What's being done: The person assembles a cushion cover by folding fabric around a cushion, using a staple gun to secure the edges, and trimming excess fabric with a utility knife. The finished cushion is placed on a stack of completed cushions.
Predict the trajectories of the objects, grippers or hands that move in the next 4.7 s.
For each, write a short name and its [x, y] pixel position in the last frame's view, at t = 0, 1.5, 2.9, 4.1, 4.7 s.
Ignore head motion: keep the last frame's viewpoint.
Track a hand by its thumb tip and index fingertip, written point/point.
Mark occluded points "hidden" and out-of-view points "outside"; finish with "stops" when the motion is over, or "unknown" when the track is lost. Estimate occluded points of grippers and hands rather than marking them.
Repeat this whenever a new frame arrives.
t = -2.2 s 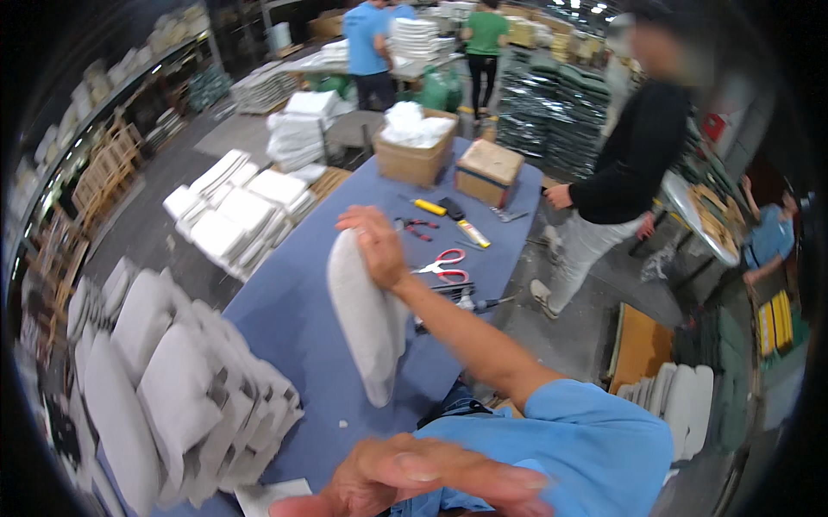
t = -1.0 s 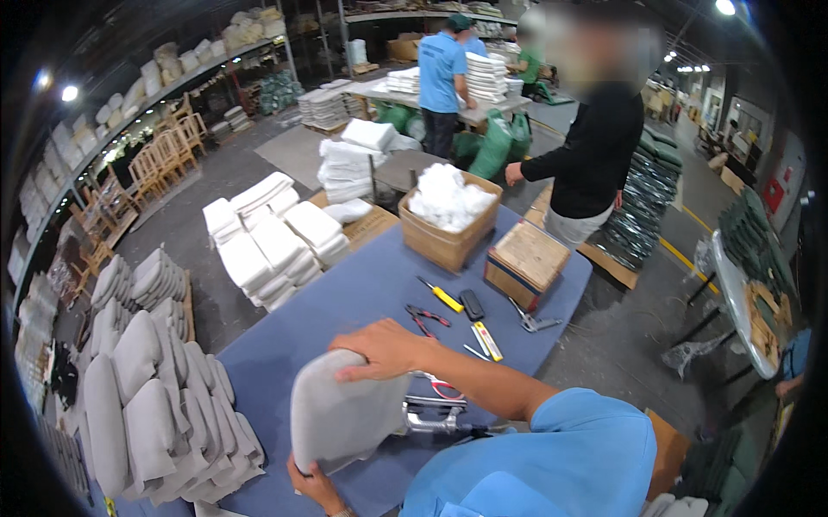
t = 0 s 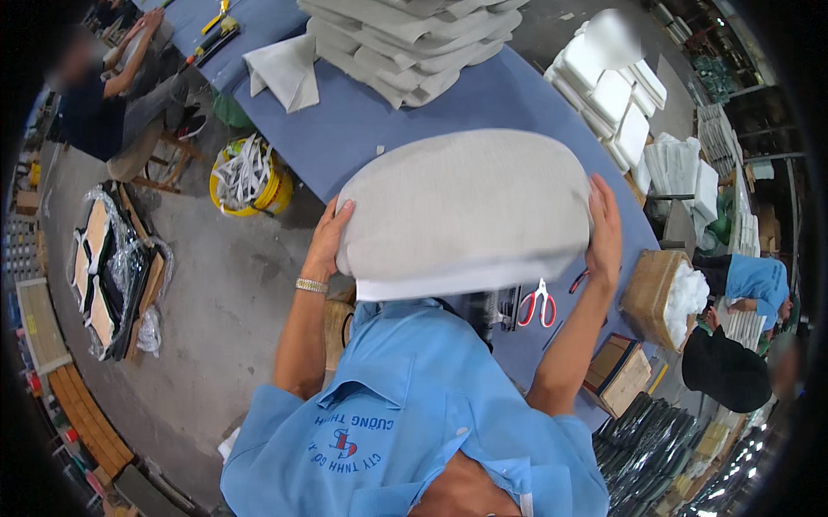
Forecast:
grey fabric-covered cushion: [463, 213] [462, 180] [451, 185] [450, 165] [432, 135]
left hand: [354, 202]/[355, 195] [391, 225]/[377, 220] [409, 261]/[410, 231] [395, 236]/[376, 204] [362, 216]/[356, 184]
right hand: [590, 195]/[588, 180] [417, 218]/[418, 248] [410, 214]/[420, 247] [405, 208]/[412, 237] [374, 197]/[376, 217]

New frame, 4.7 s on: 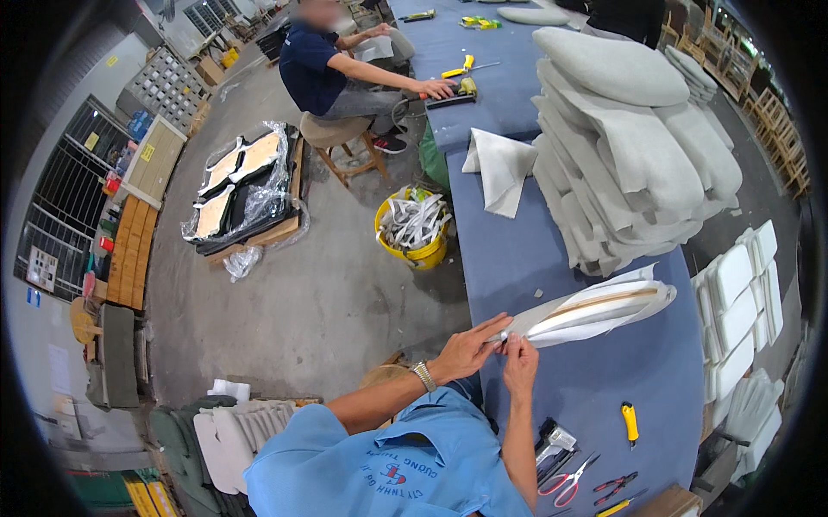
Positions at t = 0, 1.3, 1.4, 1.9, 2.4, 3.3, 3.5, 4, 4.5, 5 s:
grey fabric-covered cushion: [585, 311] [581, 359] [578, 361] [579, 363] [578, 363] [577, 343] [586, 351] [575, 368] [536, 402] [548, 401]
silver pneumatic staple gun: hidden [554, 443] [556, 442] [536, 428] [528, 429] [507, 415] [555, 441] [548, 463] stops
left hand: [495, 342]/[506, 315] [518, 382]/[521, 340] [519, 382]/[522, 341] [516, 389]/[524, 348] [504, 398]/[528, 355] [485, 364]/[508, 331] [496, 367]/[522, 336] [471, 372]/[507, 347] [427, 390]/[455, 358] [534, 428]/[577, 387]
right hand: [512, 334]/[503, 348] [538, 455]/[574, 444] [541, 457]/[576, 444] [516, 435]/[532, 426] [509, 436]/[525, 422] [499, 424]/[519, 408] [548, 428]/[569, 426] [619, 390]/[623, 388] [582, 431]/[599, 427] [583, 428]/[598, 423]

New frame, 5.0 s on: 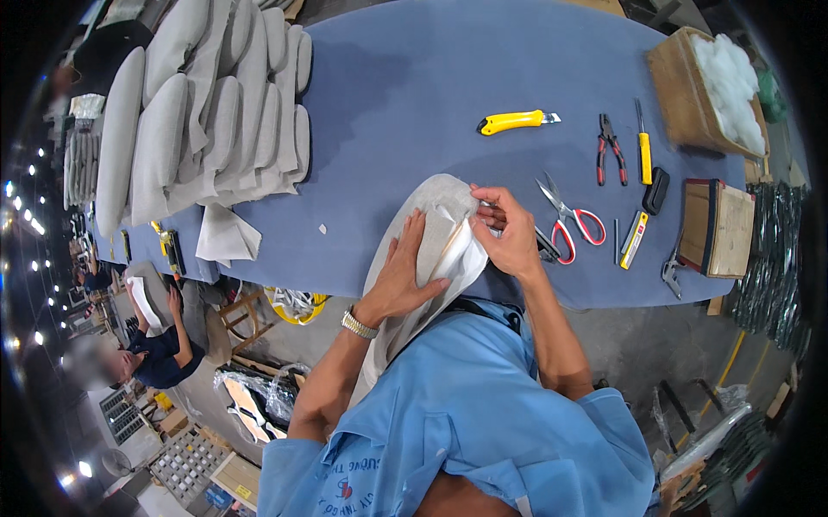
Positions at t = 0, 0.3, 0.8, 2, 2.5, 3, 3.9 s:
silver pneumatic staple gun: [543, 246] [543, 246] [543, 246] [543, 246] [543, 246] [520, 228] [523, 264]
left hand: [448, 287]/[420, 215] [454, 278]/[447, 202] [450, 277]/[461, 205] [459, 219]/[444, 178] [473, 230]/[453, 182] [475, 223]/[452, 178] [472, 245]/[462, 189]
right hand: [474, 221]/[476, 195] [473, 231]/[476, 219] [465, 233]/[480, 240] [464, 222]/[462, 222] [489, 218]/[478, 216] [492, 247]/[503, 216] [511, 283]/[513, 235]

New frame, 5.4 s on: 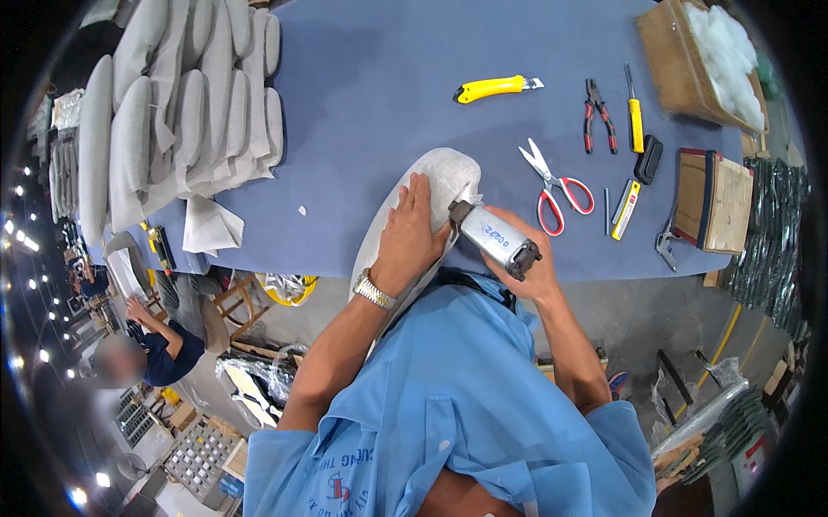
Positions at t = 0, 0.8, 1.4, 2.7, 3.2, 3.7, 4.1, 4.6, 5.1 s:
grey fabric-covered cushion: [408, 239] [409, 237] [410, 241] [405, 236] [401, 237] [398, 248] [403, 250] [384, 231] [376, 217]
silver pneumatic staple gun: [494, 238] [487, 241] [488, 250] [468, 250] [458, 255] [462, 268] [473, 257] [446, 232] [485, 245]
left hand: [447, 228]/[419, 176] [441, 226]/[426, 172] [446, 234]/[430, 175] [436, 241]/[409, 189] [432, 241]/[408, 188] [448, 241]/[420, 187] [456, 220]/[431, 173] [416, 186]/[391, 147] [398, 168]/[372, 138]
right hand: [487, 258]/[484, 210] [481, 255]/[482, 218] [482, 271]/[480, 227] [472, 262]/[469, 223] [466, 268]/[464, 227] [481, 265]/[483, 231] [502, 246]/[493, 206] [492, 204]/[486, 173] [545, 168]/[554, 154]

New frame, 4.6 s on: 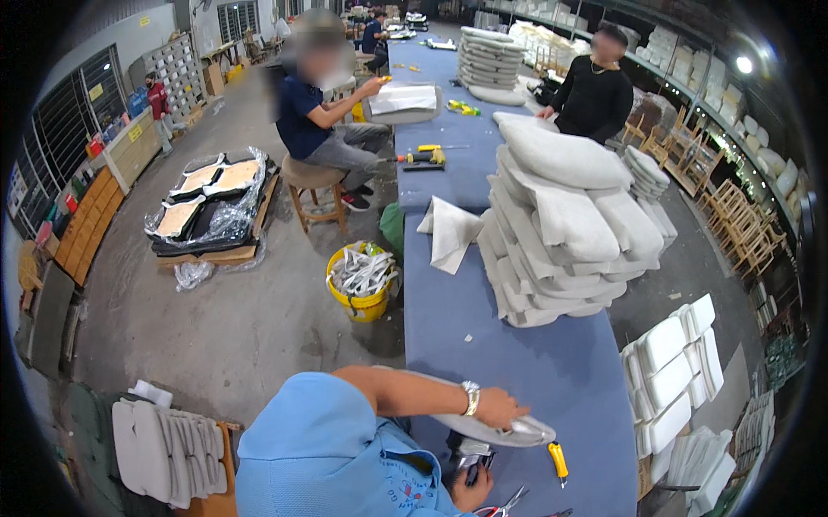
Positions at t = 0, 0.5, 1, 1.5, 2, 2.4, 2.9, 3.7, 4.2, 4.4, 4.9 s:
grey fabric-covered cushion: [472, 414] [490, 410] [484, 425] [475, 426] stops
silver pneumatic staple gun: [471, 455] [469, 485] stops
left hand: [504, 431]/[526, 411] [518, 419]/[534, 400] [526, 435]/[540, 413] [400, 344]/[398, 347] [373, 351]/[369, 356] [357, 361]/[354, 366] [336, 375]/[334, 379] [291, 430]/[288, 433] [303, 430]/[299, 432] [335, 386]/[332, 390] [417, 396]/[415, 391]
right hand: [464, 476]/[489, 468] [497, 504]/[506, 507] [432, 479]/[451, 476] outside outside outside outside [462, 507]/[465, 508] [450, 497]/[452, 493] [451, 467]/[452, 462] [473, 460]/[469, 457]

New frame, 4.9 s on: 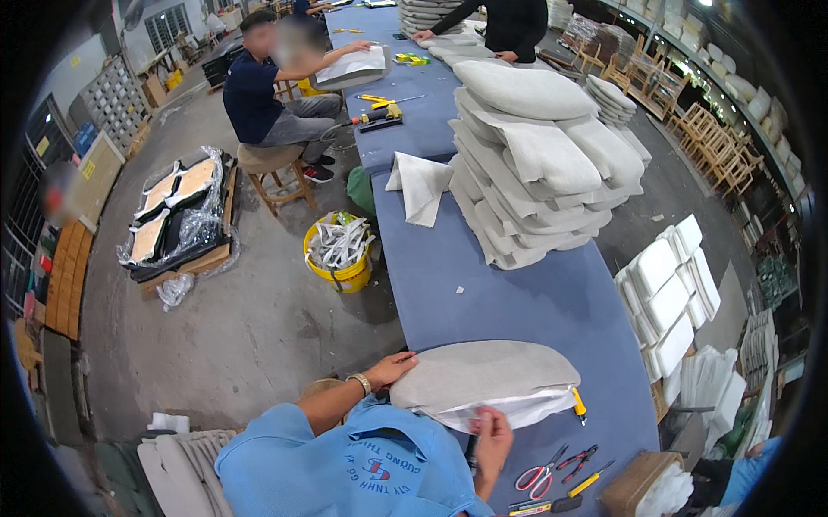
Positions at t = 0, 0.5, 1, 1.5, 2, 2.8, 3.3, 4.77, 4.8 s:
grey fabric-covered cushion: [485, 384] [490, 380] [492, 380] [499, 390] [495, 384] [501, 392] stops
silver pneumatic staple gun: [491, 442] [491, 442] [491, 442] [491, 442] [491, 442] [487, 445] [544, 442] [518, 434] [519, 432]
left hand: [419, 359]/[417, 354] [418, 368]/[419, 376] [490, 339]/[493, 330] [521, 359]/[528, 359] [524, 369]/[533, 356] [518, 388]/[523, 359] [514, 397]/[527, 366] [494, 399]/[525, 373] [494, 399]/[524, 372]
right hand: [490, 415]/[486, 412] [501, 388]/[495, 393] [514, 380]/[507, 382] [527, 371]/[505, 383] [523, 379]/[505, 379] [467, 432]/[496, 425] [527, 443]/[553, 428] [504, 434]/[525, 419] [504, 435]/[526, 419]

